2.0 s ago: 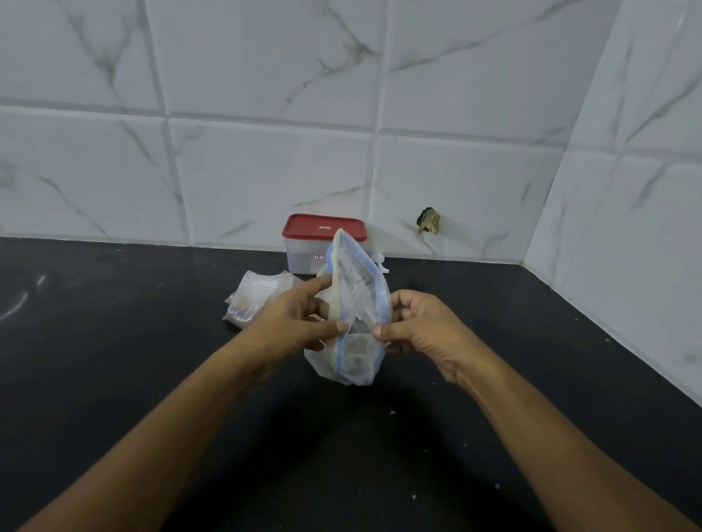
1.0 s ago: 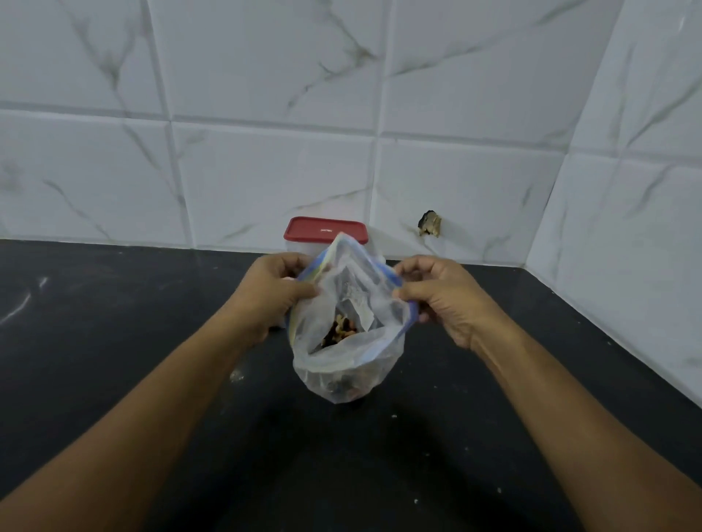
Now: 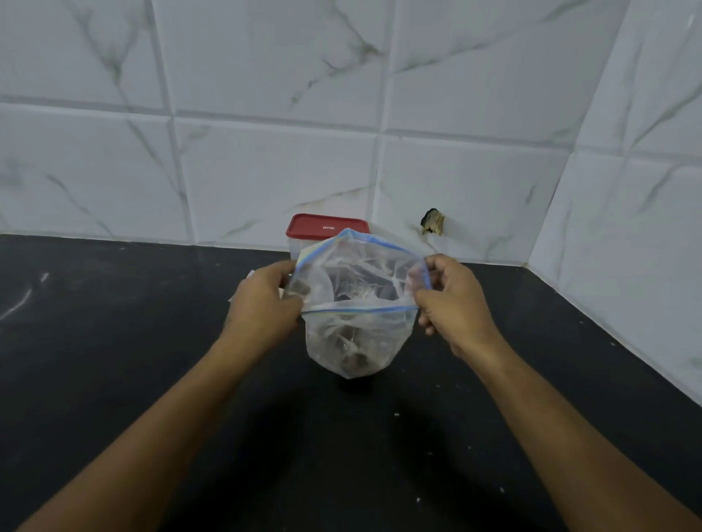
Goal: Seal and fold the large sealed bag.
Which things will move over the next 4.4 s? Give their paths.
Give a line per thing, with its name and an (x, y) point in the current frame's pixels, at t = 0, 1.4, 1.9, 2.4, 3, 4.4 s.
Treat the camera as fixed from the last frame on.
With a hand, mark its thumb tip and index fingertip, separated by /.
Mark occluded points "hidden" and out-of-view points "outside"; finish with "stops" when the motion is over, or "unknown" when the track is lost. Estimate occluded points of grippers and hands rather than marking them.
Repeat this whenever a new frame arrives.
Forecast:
left hand: (292, 298)/(311, 273) (323, 265)/(325, 288) (334, 286)/(341, 294) (290, 288)/(310, 278) (354, 317)/(360, 300) (313, 292)/(324, 256)
right hand: (413, 278)/(410, 273) (403, 259)/(392, 276) (379, 306)/(380, 296) (429, 284)/(425, 276) (372, 317)/(364, 298) (395, 277)/(395, 270)

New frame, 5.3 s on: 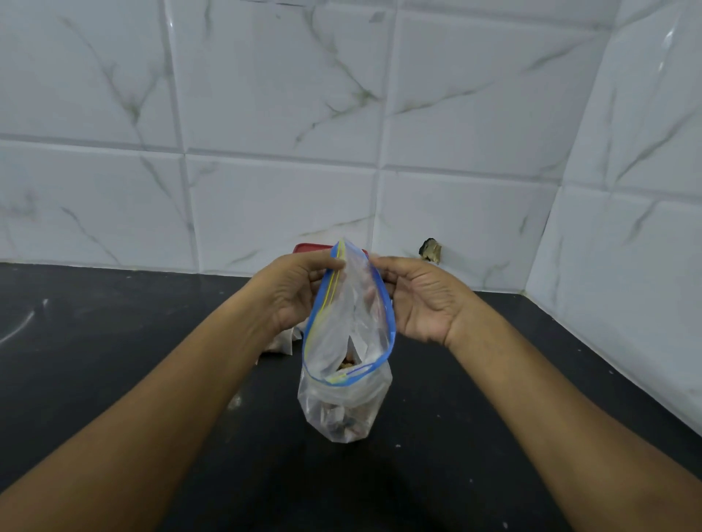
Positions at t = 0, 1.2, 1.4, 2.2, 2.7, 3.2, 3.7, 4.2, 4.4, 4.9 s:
large clear zip bag with blue seal: (348, 349) (353, 325) (345, 327) (349, 324) (350, 323) (346, 312) (353, 305) (370, 298) (389, 307) (393, 302)
left hand: (343, 269)/(346, 271) (320, 227)/(326, 227) (302, 229)/(308, 228) (370, 248)/(364, 248) (420, 289)/(379, 295) (390, 238)/(378, 247) (366, 218)/(349, 228) (406, 216)/(406, 199) (427, 237)/(447, 195) (339, 241)/(337, 238)
right hand: (363, 264)/(352, 269) (380, 280)/(390, 276) (390, 304)/(402, 301) (412, 289)/(420, 278) (407, 270)/(395, 277) (391, 355)/(388, 368) (420, 376)/(427, 363) (439, 325)/(438, 318) (432, 232)/(438, 226) (477, 227)/(479, 228)

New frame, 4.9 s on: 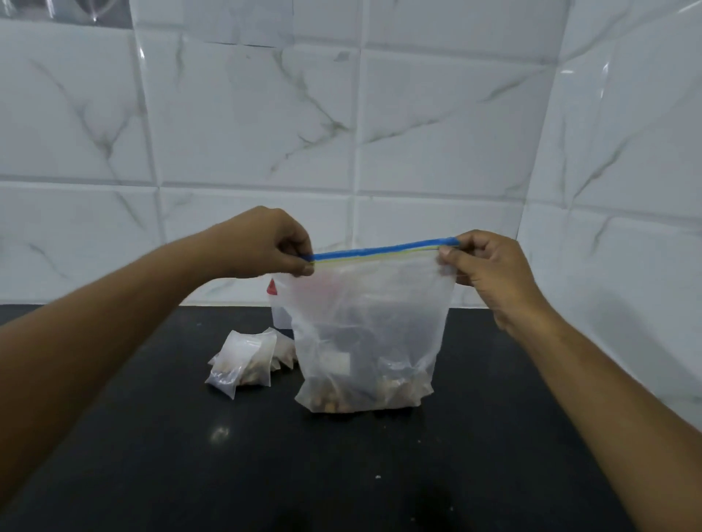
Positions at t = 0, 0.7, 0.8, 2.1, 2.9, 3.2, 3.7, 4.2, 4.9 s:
large clear zip bag with blue seal: (365, 329) (364, 322) (370, 319) (406, 308) (360, 324) (352, 320) (348, 314) (341, 301) (334, 314)
left hand: (310, 271)/(307, 268) (314, 263)/(311, 229) (306, 311)/(304, 281) (302, 341)/(299, 336) (327, 242)/(324, 227) (393, 234)/(389, 235) (381, 231)/(379, 235) (345, 209)/(345, 211) (368, 227)/(367, 226)
right hand: (443, 251)/(444, 253) (337, 241)/(337, 239) (345, 231)/(348, 230) (389, 216)/(389, 212) (423, 257)/(420, 252) (410, 241)/(427, 222) (420, 370)/(423, 364) (450, 352)/(448, 353) (422, 246)/(429, 238)

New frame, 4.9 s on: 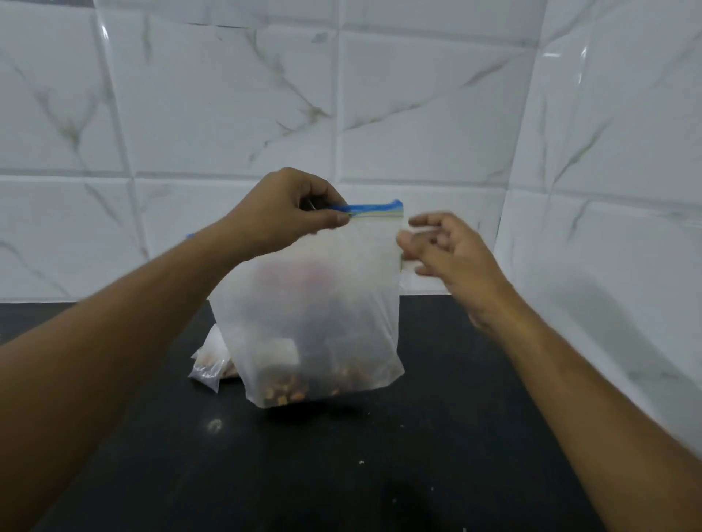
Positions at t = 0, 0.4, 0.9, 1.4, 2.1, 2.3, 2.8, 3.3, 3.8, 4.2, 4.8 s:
large clear zip bag with blue seal: (313, 305) (329, 326) (370, 315) (374, 275) (362, 409) (365, 409) (364, 408) (363, 400) (363, 397) (362, 399) (361, 393)
left hand: (345, 217)/(344, 215) (309, 246)/(311, 238) (287, 239)/(294, 231) (309, 200)/(314, 200) (312, 491)/(333, 468) (329, 485)/(342, 475) (333, 481)/(337, 472) (333, 451)/(341, 451) (336, 445)/(342, 443) (334, 466)/(339, 457) (335, 454)/(340, 444)
right hand: (398, 234)/(407, 226) (390, 223)/(393, 222) (404, 224)/(403, 226) (430, 206)/(424, 208) (430, 482)/(421, 481) (408, 478)/(413, 479) (402, 483)/(402, 475) (398, 454)/(398, 457) (395, 452)/(389, 454) (395, 465)/(389, 463) (386, 434)/(383, 433)

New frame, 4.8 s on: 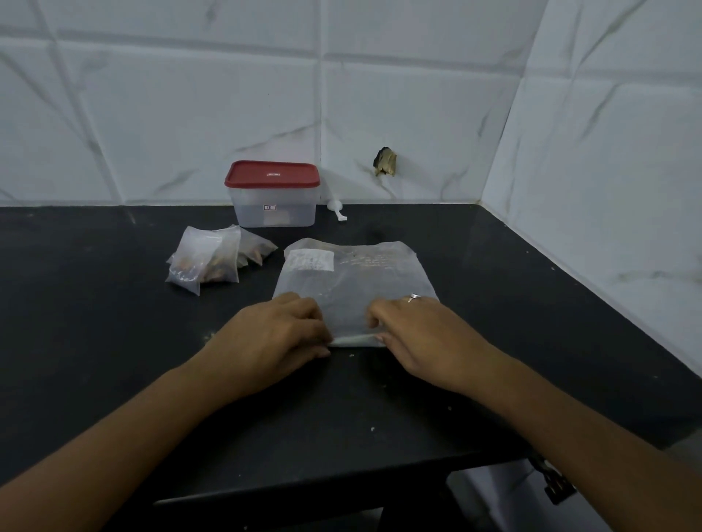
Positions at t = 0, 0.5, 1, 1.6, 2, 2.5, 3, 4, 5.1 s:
large clear zip bag with blue seal: (352, 292) (353, 286) (352, 283) (351, 277) (350, 271) (353, 275) (353, 280) (351, 298) (341, 299)
left hand: (326, 348)/(331, 340) (328, 338)/(332, 328) (327, 322)/(335, 315) (334, 316)/(332, 308) (327, 294)/(331, 292) (336, 287)/(335, 286) (341, 291)/(341, 277) (334, 307)/(332, 318) (322, 299)/(323, 299)
right hand: (377, 330)/(374, 329) (378, 323)/(369, 316) (380, 319)/(372, 320) (372, 303)/(372, 306) (372, 304)/(371, 302) (362, 303)/(366, 296) (365, 292)/(366, 293) (369, 310)/(381, 322) (366, 293)/(360, 290)

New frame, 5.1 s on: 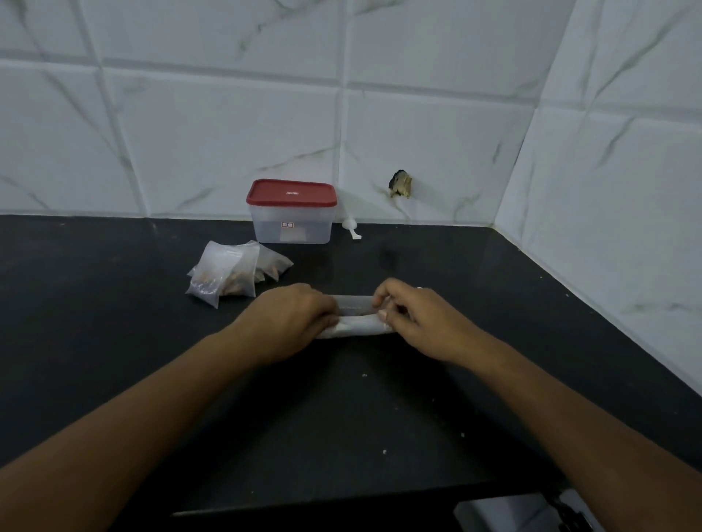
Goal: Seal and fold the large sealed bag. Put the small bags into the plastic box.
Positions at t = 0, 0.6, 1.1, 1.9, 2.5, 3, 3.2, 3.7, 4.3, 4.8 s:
large clear zip bag with blue seal: (354, 317) (355, 317) (345, 305) (438, 259) (426, 273) (406, 295) stops
clear plastic box with red lid: (292, 212) (292, 212) (292, 212) (292, 212) (292, 212) (291, 208) (292, 208) (308, 225) (311, 307) (315, 309)
left hand: (337, 317)/(337, 317) (327, 310)/(332, 304) (324, 287)/(308, 278) (404, 265)/(410, 259) (355, 249)/(365, 245) (268, 205)/(255, 195) (265, 200)/(257, 193) (265, 207)/(268, 190) (282, 352)/(245, 247) (293, 353)/(268, 252)
right hand: (380, 313)/(374, 310) (374, 313)/(376, 322) (364, 314)/(351, 303) (401, 305)/(410, 274) (401, 284)/(405, 270) (314, 225)/(329, 190) (318, 219)/(325, 192) (360, 232)/(360, 211) (376, 314)/(369, 288) (386, 314)/(376, 294)

